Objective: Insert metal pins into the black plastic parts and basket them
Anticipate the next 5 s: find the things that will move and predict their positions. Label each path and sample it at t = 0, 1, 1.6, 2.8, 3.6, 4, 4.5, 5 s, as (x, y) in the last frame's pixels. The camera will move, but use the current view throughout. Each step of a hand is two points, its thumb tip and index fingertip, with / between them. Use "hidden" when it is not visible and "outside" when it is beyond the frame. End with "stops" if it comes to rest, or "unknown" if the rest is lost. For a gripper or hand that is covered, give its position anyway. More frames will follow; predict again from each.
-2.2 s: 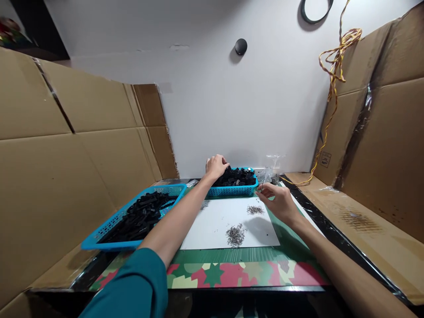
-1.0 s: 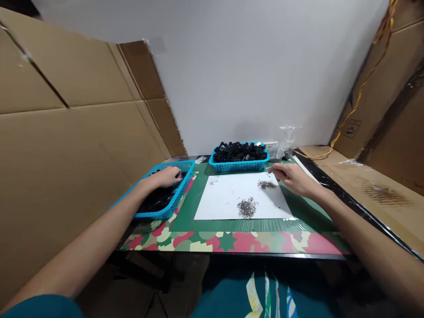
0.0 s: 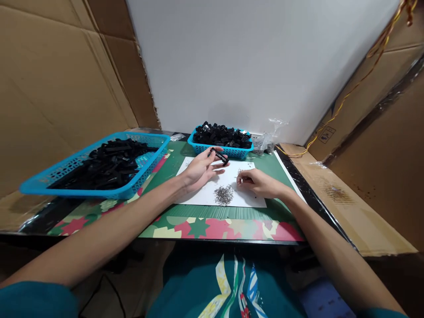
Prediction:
black plastic part: (221, 156) (227, 165) (229, 169) (237, 168) (244, 174) (243, 180) (244, 183) (244, 184)
left hand: (219, 151)/(222, 152) (240, 171)/(239, 171) (241, 175)/(238, 176) (241, 174)/(247, 172) (241, 176)/(241, 166) (240, 182)/(240, 180) (240, 186)/(240, 186) (240, 185)/(241, 187)
right hand: (239, 185)/(240, 188) (237, 168)/(241, 171) (239, 170)/(240, 173) (241, 180)/(236, 185) (244, 175)/(244, 178) (245, 174)/(244, 177) (243, 166)/(246, 168) (234, 171)/(242, 175)

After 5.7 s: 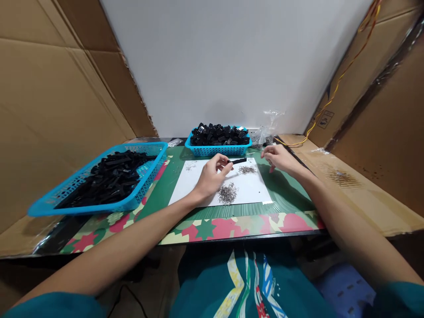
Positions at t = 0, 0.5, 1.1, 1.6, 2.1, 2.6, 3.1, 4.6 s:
black plastic part: (237, 162) (236, 163) (239, 169) (238, 172) (239, 176) (236, 175) (238, 171) (246, 181)
left hand: (234, 164)/(230, 165) (233, 164)/(228, 163) (237, 169)/(234, 166) (239, 173)/(240, 170) (240, 179)/(249, 175) (243, 175)/(243, 179) (242, 173)/(242, 171) (245, 185)/(246, 185)
right hand: (260, 155)/(262, 158) (256, 176)/(262, 173) (260, 175)/(262, 175) (258, 177)/(262, 177) (255, 178)/(257, 179) (243, 179)/(248, 180) (242, 170)/(249, 173) (252, 180)/(254, 182)

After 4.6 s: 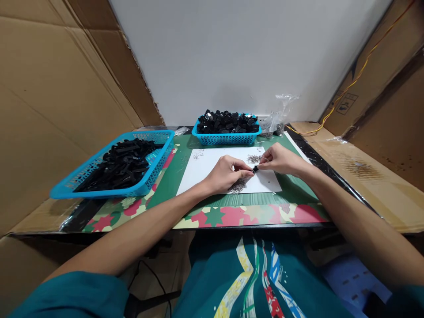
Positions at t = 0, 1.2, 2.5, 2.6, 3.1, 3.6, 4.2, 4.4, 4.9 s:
black plastic part: (253, 169) (254, 166) (240, 154) (225, 138) hidden hidden hidden hidden hidden
black plastic part: hidden hidden hidden hidden hidden hidden hidden (134, 140) (129, 103)
left hand: (252, 173)/(253, 173) (248, 168)/(250, 170) (241, 149)/(238, 159) (232, 133)/(231, 141) (214, 103)/(209, 108) (195, 102)/(196, 108) (141, 151)/(138, 145) (141, 148)/(139, 143) (131, 95)/(130, 91)
right hand: (260, 168)/(262, 171) (253, 153)/(260, 158) (262, 137)/(264, 145) (263, 135)/(264, 143) (256, 136)/(256, 144) (256, 139)/(254, 148) (257, 147)/(253, 153) (257, 147)/(254, 155) (247, 171)/(247, 175)

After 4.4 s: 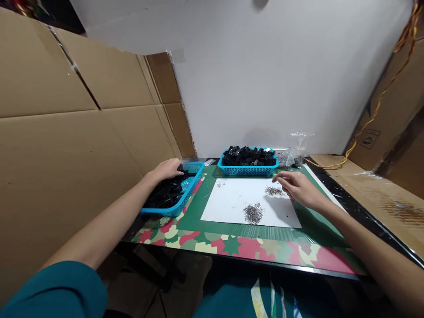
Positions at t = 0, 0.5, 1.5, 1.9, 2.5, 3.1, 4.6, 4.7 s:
black plastic part: (180, 168) (183, 144) (256, 186) (251, 187) (257, 185) (262, 177) (266, 181) (266, 182)
small metal pin: hidden hidden hidden (265, 187) (273, 177) (275, 178) hidden hidden
left hand: (184, 174)/(183, 170) (185, 139)/(185, 136) (270, 190)/(267, 196) (270, 193)/(263, 195) (263, 193)/(266, 185) (266, 188)/(266, 175) (263, 190)/(262, 186) (263, 191)/(262, 186)
right hand: (275, 178)/(274, 185) (267, 200)/(268, 204) (263, 189)/(266, 191) (264, 189)/(267, 193) (272, 176)/(275, 180) (275, 179)/(277, 181) (272, 193)/(269, 198) (273, 194)/(270, 198)

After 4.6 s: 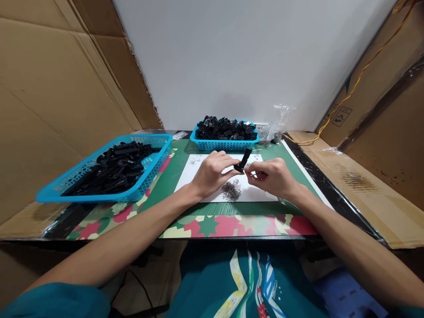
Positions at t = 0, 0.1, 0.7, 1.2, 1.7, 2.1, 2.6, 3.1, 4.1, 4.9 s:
black plastic part: (244, 160) (245, 160) (245, 162) (246, 164) (250, 169) (250, 175) (253, 177) (250, 177) stops
left hand: (241, 170)/(240, 165) (241, 171)/(240, 165) (240, 172)/(240, 166) (240, 172)/(242, 169) (247, 172)/(248, 174) (248, 178)/(248, 176) (248, 181)/(247, 180) stops
right hand: (251, 172)/(247, 177) (252, 173)/(248, 178) (252, 175)/(247, 180) (246, 174)/(245, 179) (250, 171)/(252, 174) (254, 172)/(253, 176) (248, 158)/(252, 164) (242, 164)/(251, 169) (245, 160)/(252, 167) (256, 178)/(257, 185)

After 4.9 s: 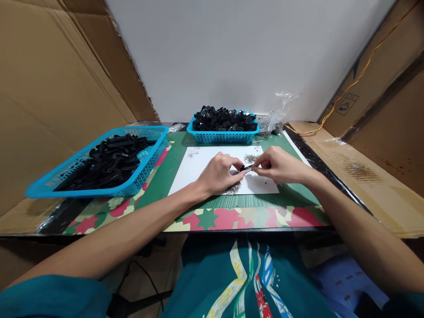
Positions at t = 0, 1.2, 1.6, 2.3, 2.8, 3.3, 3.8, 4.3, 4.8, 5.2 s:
black plastic part: (247, 168) (251, 164) (247, 155) (229, 148) (254, 174) (253, 173) (251, 173) (252, 173) (251, 176) (250, 178)
left hand: (246, 172)/(244, 171) (245, 169)/(246, 166) (241, 158)/(239, 155) (233, 150)/(237, 148) (252, 160)/(252, 163) (251, 158)/(249, 162) (248, 158)/(245, 159) (247, 160)/(246, 158) (250, 164)/(248, 163) (250, 163)/(247, 165)
right hand: (255, 170)/(256, 177) (257, 161)/(257, 164) (251, 156)/(260, 162) (246, 166)/(248, 168) (250, 157)/(249, 159) (251, 158)/(251, 156) (248, 163)/(253, 159) (248, 166)/(256, 161) (250, 166)/(255, 167) (250, 168)/(255, 169)

